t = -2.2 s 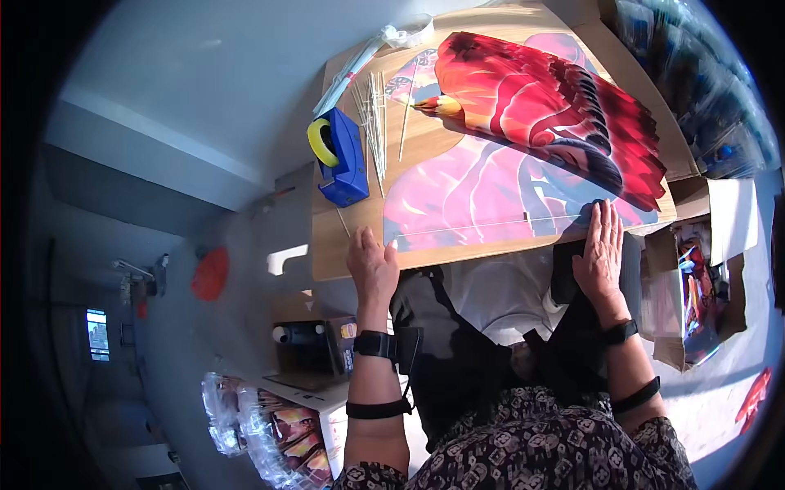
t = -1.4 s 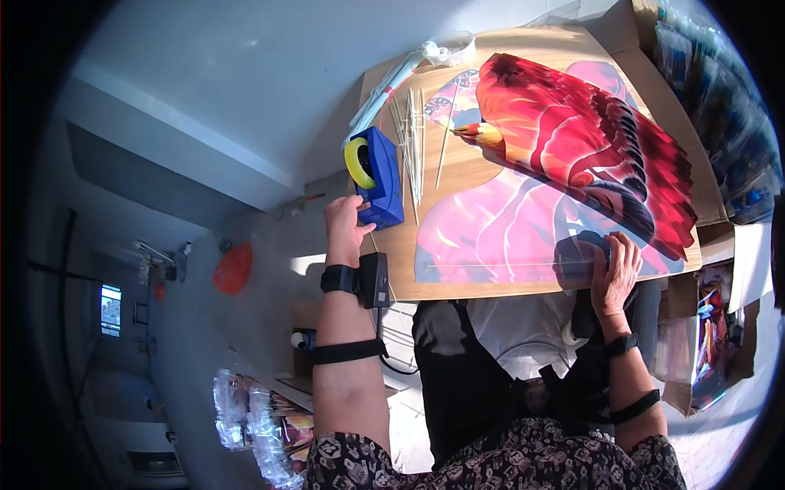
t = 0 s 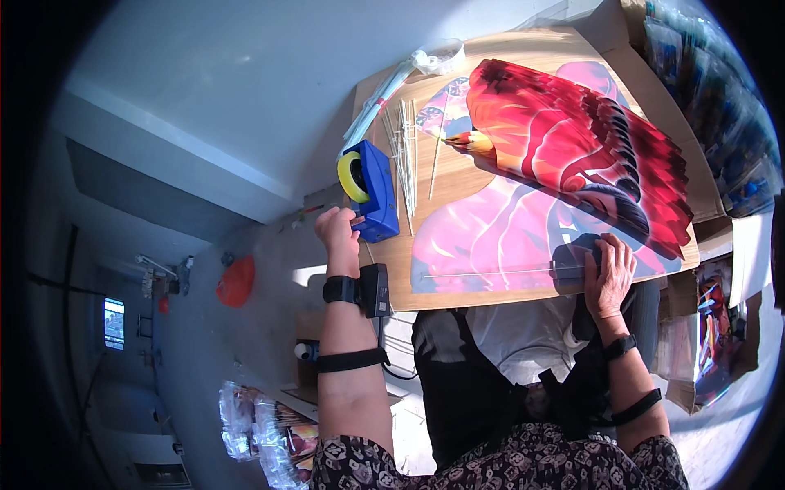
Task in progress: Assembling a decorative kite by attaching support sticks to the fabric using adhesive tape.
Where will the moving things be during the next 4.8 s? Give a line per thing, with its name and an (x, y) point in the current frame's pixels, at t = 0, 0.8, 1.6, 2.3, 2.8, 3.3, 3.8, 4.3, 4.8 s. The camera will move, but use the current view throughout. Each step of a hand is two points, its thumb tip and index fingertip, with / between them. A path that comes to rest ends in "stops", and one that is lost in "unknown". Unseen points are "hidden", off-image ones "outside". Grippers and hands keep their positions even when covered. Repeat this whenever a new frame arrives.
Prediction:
short piece of clear tape: (357, 219) (396, 249) (546, 260) (543, 260) hidden hidden hidden hidden hidden
left hand: (352, 211)/(340, 205) (397, 246)/(395, 250) (537, 251)/(538, 247) (541, 253)/(540, 249) (518, 251)/(526, 249) (512, 248)/(522, 276) (522, 251)/(539, 274) (526, 263)/(522, 261) (550, 292)/(545, 253)
right hand: (590, 256)/(602, 242) (590, 260)/(601, 242) (578, 302)/(579, 268) (573, 305)/(566, 271) (573, 298)/(566, 260) (572, 301)/(561, 266) (567, 302)/(552, 270) unknown

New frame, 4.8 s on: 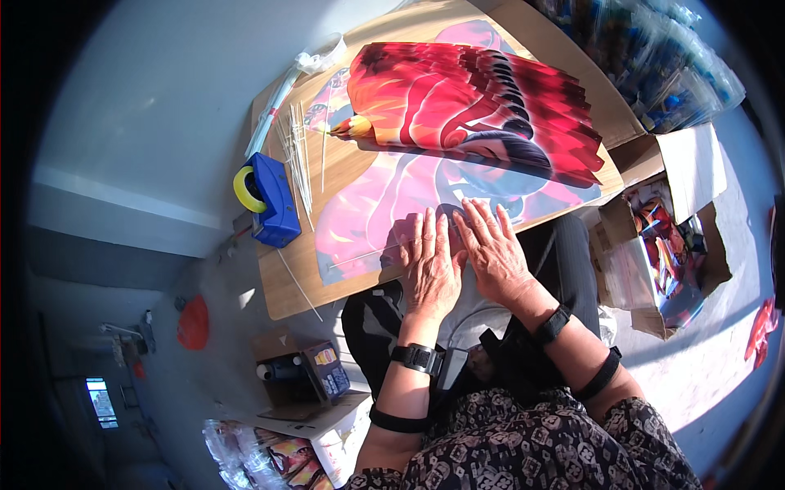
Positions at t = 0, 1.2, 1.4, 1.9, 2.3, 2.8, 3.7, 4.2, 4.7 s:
red and pink bird-print kite sheet: (427, 200) (422, 202) (423, 200) (417, 203) (410, 187) (462, 107) (472, 108) stops
thin bamboo support stick: (399, 245) (385, 237) (385, 236) (382, 237) hidden hidden hidden hidden hidden
thin bamboo support stick: hidden hidden hidden hidden hidden (300, 166) (405, 222) (417, 239) (415, 241)
left hand: (460, 253)/(442, 215) (326, 260)/(320, 250) (328, 254)/(321, 250) (319, 247)/(320, 252) (293, 221)/(309, 215) (313, 193)/(310, 195) (351, 272)/(348, 267) (391, 265)/(381, 242) unknown
right hand: (471, 257)/(461, 214) (447, 224)/(437, 207) (445, 224)/(439, 210) (438, 236)/(429, 213) (472, 197)/(476, 195) (503, 119)/(516, 118) (468, 208)/(459, 178) (468, 229)/(467, 219) (465, 228)/(464, 225)

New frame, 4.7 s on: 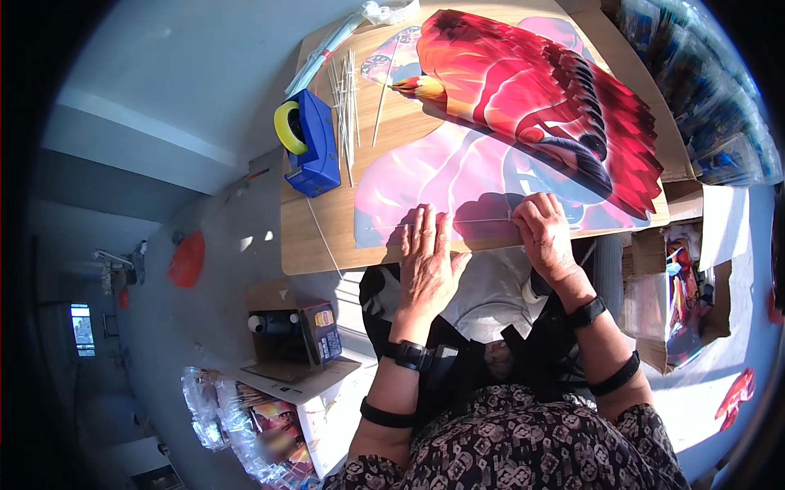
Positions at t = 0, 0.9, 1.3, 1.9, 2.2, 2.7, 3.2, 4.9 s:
thin bamboo support stick: (466, 220) (467, 219) (487, 217) (492, 219) (493, 219) (501, 218) (502, 219) (476, 217)
right hand: (520, 220)/(521, 217) (525, 218)/(527, 211) (523, 218)/(525, 212) (520, 220)/(523, 214) (521, 221)/(523, 214) (519, 220)/(523, 214) (519, 221)/(523, 214) (506, 268)/(520, 221)

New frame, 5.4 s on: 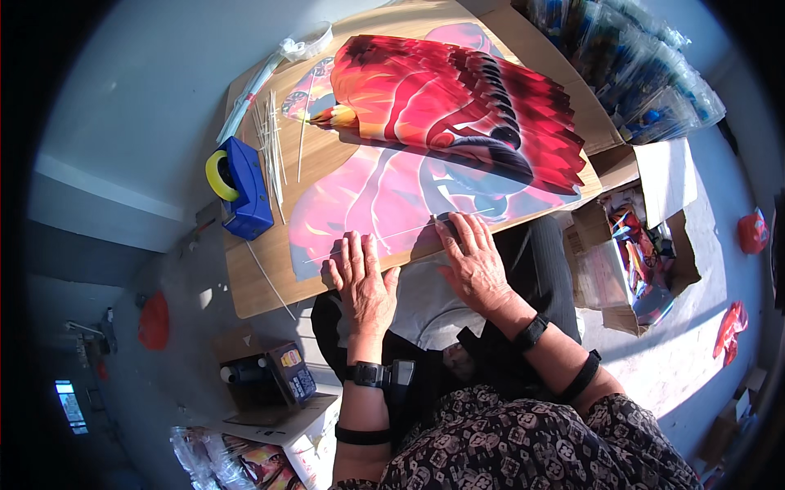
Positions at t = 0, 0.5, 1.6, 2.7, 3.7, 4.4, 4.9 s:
thin bamboo support stick: (269, 281) (269, 281) (269, 281) (298, 312) (286, 308) (281, 300) (267, 271)
right hand: (445, 270)/(442, 222) (451, 225)/(448, 216) (452, 227)/(450, 218) (329, 335)/(332, 340) (313, 327)/(317, 334) (287, 288)/(294, 289) (270, 231)/(277, 243)

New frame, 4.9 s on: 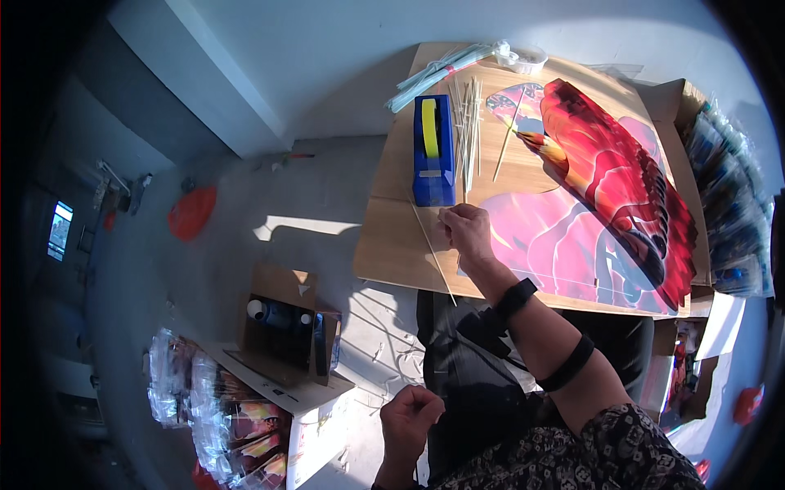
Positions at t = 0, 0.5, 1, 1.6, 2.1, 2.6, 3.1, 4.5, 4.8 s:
long strip of clear tape: hidden hidden hidden hidden (561, 312) (561, 281) (555, 279) stops
left hand: (438, 405)/(435, 405) (429, 408)/(428, 409) (426, 404)/(425, 407) (407, 390)/(406, 387) (449, 322)/(447, 318) (450, 260)/(451, 260) (449, 255)/(449, 254) (452, 252)/(450, 253) (451, 255)/(441, 252)
right hand: (442, 207)/(441, 222) (437, 191)/(438, 198) (432, 182)/(435, 193) (540, 208)/(550, 213) (642, 310)/(645, 314) (628, 297)/(631, 300) stops

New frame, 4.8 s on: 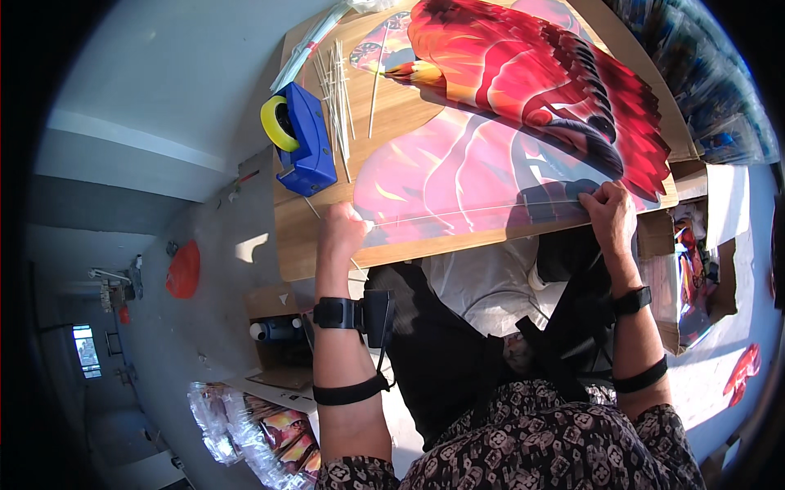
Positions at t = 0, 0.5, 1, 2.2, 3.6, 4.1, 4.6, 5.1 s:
short piece of clear tape: hidden hidden hidden (285, 171) (287, 176) (295, 192) (372, 206) (505, 186)
left hand: (368, 224)/(358, 225) (356, 222)/(345, 215) (432, 248)/(400, 210) (279, 175)/(276, 180) (281, 163)/(273, 158) (286, 187)/(277, 194) (364, 196)/(349, 194) (515, 198)/(491, 173)
right hand: (583, 198)/(598, 206) (597, 203)/(608, 195) (558, 245)/(584, 189) (549, 182)/(558, 162) (547, 186)/(554, 170) (548, 184)/(555, 170) (551, 187)/(559, 174) (554, 243)/(550, 210)

